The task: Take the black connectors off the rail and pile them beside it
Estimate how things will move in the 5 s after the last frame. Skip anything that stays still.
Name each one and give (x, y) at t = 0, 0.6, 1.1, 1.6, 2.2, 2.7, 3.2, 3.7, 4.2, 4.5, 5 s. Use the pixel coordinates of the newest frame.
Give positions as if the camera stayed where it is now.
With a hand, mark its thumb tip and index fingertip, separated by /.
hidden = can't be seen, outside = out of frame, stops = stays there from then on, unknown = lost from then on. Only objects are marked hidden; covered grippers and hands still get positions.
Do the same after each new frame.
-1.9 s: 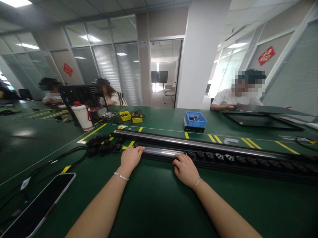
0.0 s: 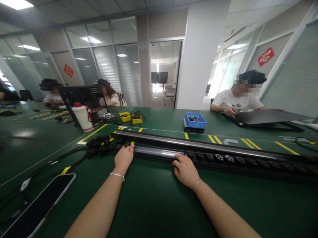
black connector: (127, 145) (113, 142) hidden hidden (121, 157) stops
black connector: (192, 155) (192, 155) (192, 155) hidden hidden (185, 153) (179, 152) (179, 152) (174, 151) (171, 151) (167, 150)
left hand: (133, 145)/(133, 148) (121, 142)/(118, 139) (118, 142)/(115, 138) (132, 143)/(132, 135) (152, 153)/(153, 147) stops
right hand: (176, 167)/(173, 167) (175, 166)/(173, 166) (177, 164)/(171, 160) (183, 162)/(180, 156) (182, 163)/(178, 155) (184, 162)/(182, 154) (181, 164)/(177, 156) (182, 163)/(177, 156) (179, 164)/(175, 156) (178, 167)/(173, 156) (177, 169)/(169, 156)

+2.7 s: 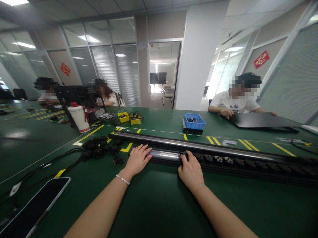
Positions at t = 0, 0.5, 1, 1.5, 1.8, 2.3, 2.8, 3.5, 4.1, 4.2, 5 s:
black connector: (184, 155) (179, 155) (178, 154) (174, 153) (171, 153) (167, 153) (166, 152) (166, 152) (165, 152) (164, 152) (160, 151)
left hand: (151, 156)/(152, 149) (151, 156)/(152, 149) (151, 156)/(152, 149) (151, 156)/(152, 149) (151, 156)/(152, 149) (151, 155)/(152, 149) (165, 167)/(170, 155) (168, 167)/(170, 155) (166, 167)/(169, 155) (165, 167)/(169, 155) (163, 163)/(165, 154)
right hand: (184, 165)/(181, 157) (180, 167)/(176, 159) (181, 166)/(177, 159) (178, 168)/(174, 159) (177, 170)/(172, 159) (177, 172)/(168, 159) (178, 173)/(168, 158) (178, 168)/(169, 160) stops

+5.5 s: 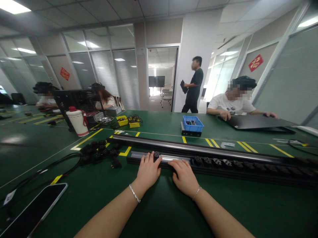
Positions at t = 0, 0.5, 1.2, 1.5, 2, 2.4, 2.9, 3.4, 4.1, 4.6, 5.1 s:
black connector: (157, 155) (152, 154) (149, 154) (148, 155) (146, 154) (145, 154) (141, 154) (138, 153) (137, 153) (134, 153) (131, 152)
left hand: (159, 169)/(161, 157) (157, 169)/(156, 158) (154, 167)/(154, 158) (152, 170)/(154, 157) (150, 172)/(152, 156) (149, 171)/(151, 155) (146, 169)/(147, 155) (142, 168)/(143, 154) (142, 167)/(142, 154) (140, 166)/(140, 154) (141, 160)/(138, 156)

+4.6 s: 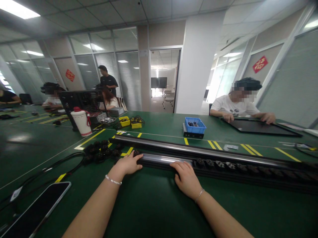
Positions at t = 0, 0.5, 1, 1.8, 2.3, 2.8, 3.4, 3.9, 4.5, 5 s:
black connector: (137, 153) (133, 153) (132, 153) (127, 151) (116, 150) (115, 152) hidden hidden hidden hidden
black connector: (201, 163) (201, 163) (201, 163) (201, 163) (201, 163) (201, 163) hidden hidden (189, 160) (182, 160)
left hand: (142, 166)/(142, 155) (143, 161)/(140, 157) (141, 157)/(137, 156) (138, 156)/(136, 156) (127, 154)/(121, 154) (127, 155)/(124, 155) (156, 161)/(155, 153) stops
right hand: (179, 175)/(170, 166) (178, 175)/(169, 165) (179, 175)/(170, 166) (178, 175)/(169, 165) (179, 175)/(170, 165) (179, 174)/(170, 165) (188, 164)/(188, 154) (185, 166)/(182, 159) (186, 165)/(185, 157) (183, 167)/(184, 158)

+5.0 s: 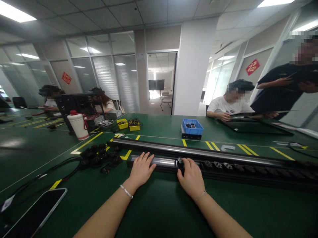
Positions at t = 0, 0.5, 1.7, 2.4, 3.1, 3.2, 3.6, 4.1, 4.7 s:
black connector: (180, 162) (174, 160) (165, 159) (162, 158) (159, 158) (159, 158) (156, 158) (151, 158) (144, 158)
left hand: (155, 164)/(153, 156) (155, 164)/(153, 156) (170, 175)/(170, 161) (168, 173)/(167, 161) (165, 172)/(164, 160) (165, 173)/(164, 160) (162, 175)/(161, 159) (157, 175)/(155, 158) (152, 173)/(148, 158)
right hand: (181, 169)/(182, 159) (179, 173)/(176, 164) (175, 180)/(167, 166) (181, 174)/(177, 165) stops

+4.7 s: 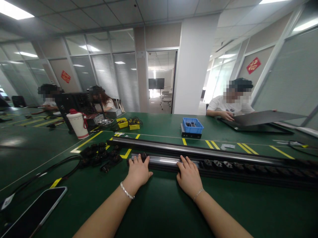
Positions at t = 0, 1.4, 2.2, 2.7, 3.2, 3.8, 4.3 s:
black connector: (144, 157) (136, 154) (132, 155) (131, 155) (119, 152) hidden hidden
left hand: (152, 172)/(148, 157) (145, 167)/(139, 159) (143, 160)/(136, 157) (138, 155)/(136, 154) (127, 152)/(124, 148) (119, 154)/(117, 148) (148, 161)/(150, 154)

